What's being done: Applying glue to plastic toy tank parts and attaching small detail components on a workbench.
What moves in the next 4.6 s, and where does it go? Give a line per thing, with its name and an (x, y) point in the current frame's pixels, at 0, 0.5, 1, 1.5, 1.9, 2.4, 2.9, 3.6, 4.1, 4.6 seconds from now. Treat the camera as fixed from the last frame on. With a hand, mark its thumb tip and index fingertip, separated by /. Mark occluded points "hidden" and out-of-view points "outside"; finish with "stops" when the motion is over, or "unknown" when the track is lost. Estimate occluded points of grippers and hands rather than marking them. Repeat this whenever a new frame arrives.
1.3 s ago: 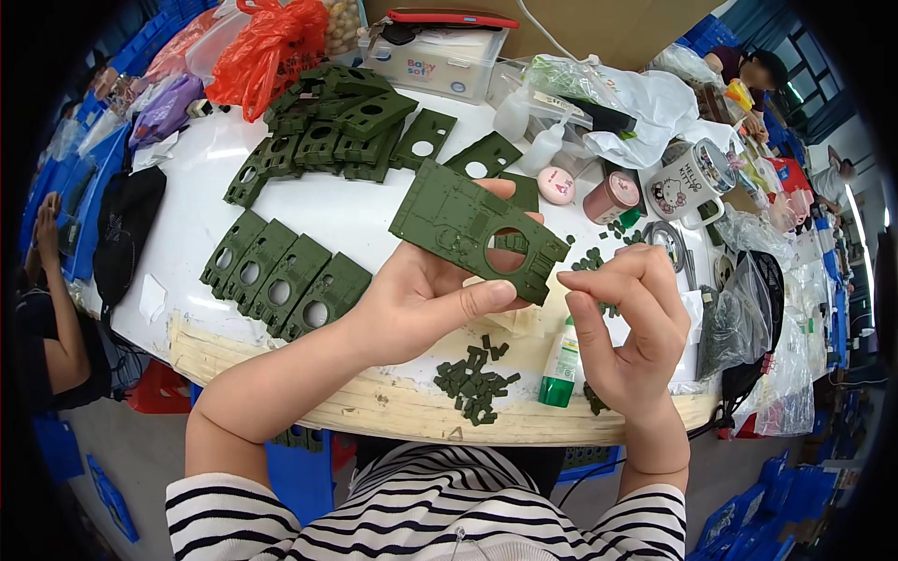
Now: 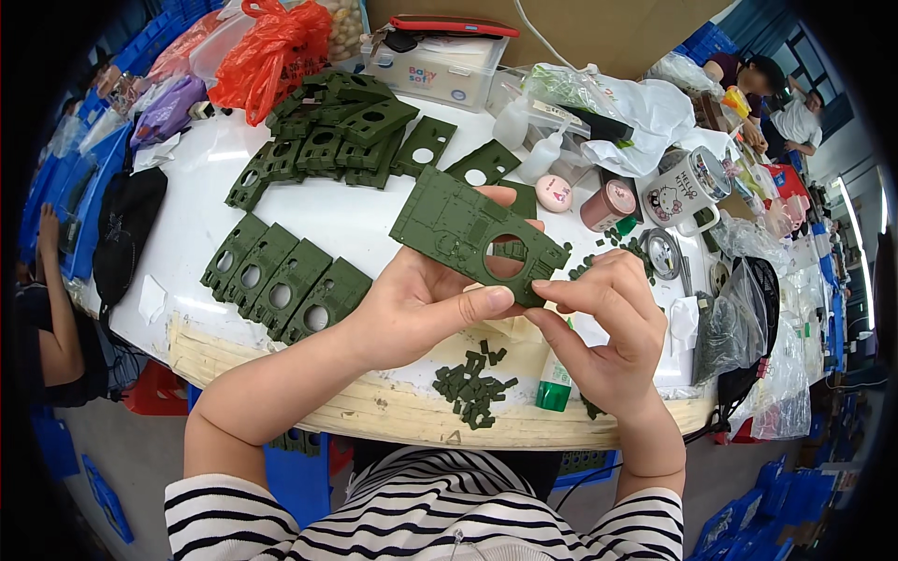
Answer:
green toy tank hull: (477, 236) (478, 227) (486, 196) (424, 241) stops
green toy tank hull: (260, 266) (260, 266) (260, 266) (260, 266) (260, 266) (260, 266) (260, 266) (260, 266) (233, 265) (242, 260)
left hand: (509, 292)/(504, 186) (502, 273)/(506, 179) (468, 220)/(488, 174) (416, 256)/(419, 226) (423, 258)/(411, 219) (423, 256)/(405, 228) (427, 257)/(398, 243) (353, 314)/(336, 254) (340, 309)/(317, 249) (344, 310)/(333, 243)
right hand: (537, 315)/(544, 288) (547, 325)/(572, 276) (591, 269)/(598, 261) (584, 266)/(589, 268) (586, 268)/(588, 269) (580, 265)/(584, 270) stops

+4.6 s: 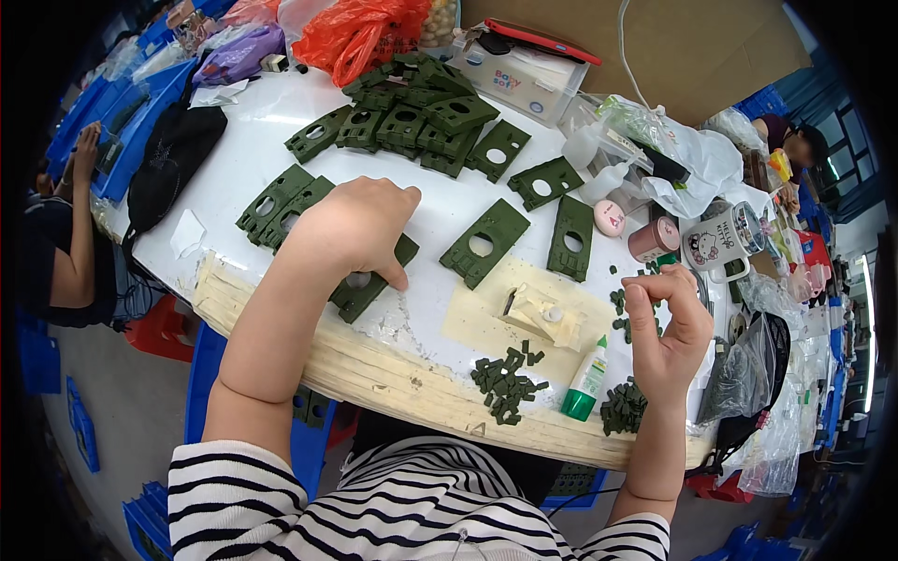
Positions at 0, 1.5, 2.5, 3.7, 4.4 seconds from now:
green toy tank hull: (370, 278) (589, 273) (576, 297) (566, 343) (562, 344)
tiny green detail piece: hidden hidden (672, 267) (612, 315) (591, 330)
left hand: (394, 285)/(395, 218) (540, 245)/(555, 234) (554, 293)/(569, 262) (550, 354)/(574, 320) (552, 359)/(574, 325)
right hand: (632, 286)/(634, 291) (667, 302)/(672, 298) (679, 271)/(681, 272) (617, 329)/(612, 303) (594, 342)/(601, 327)

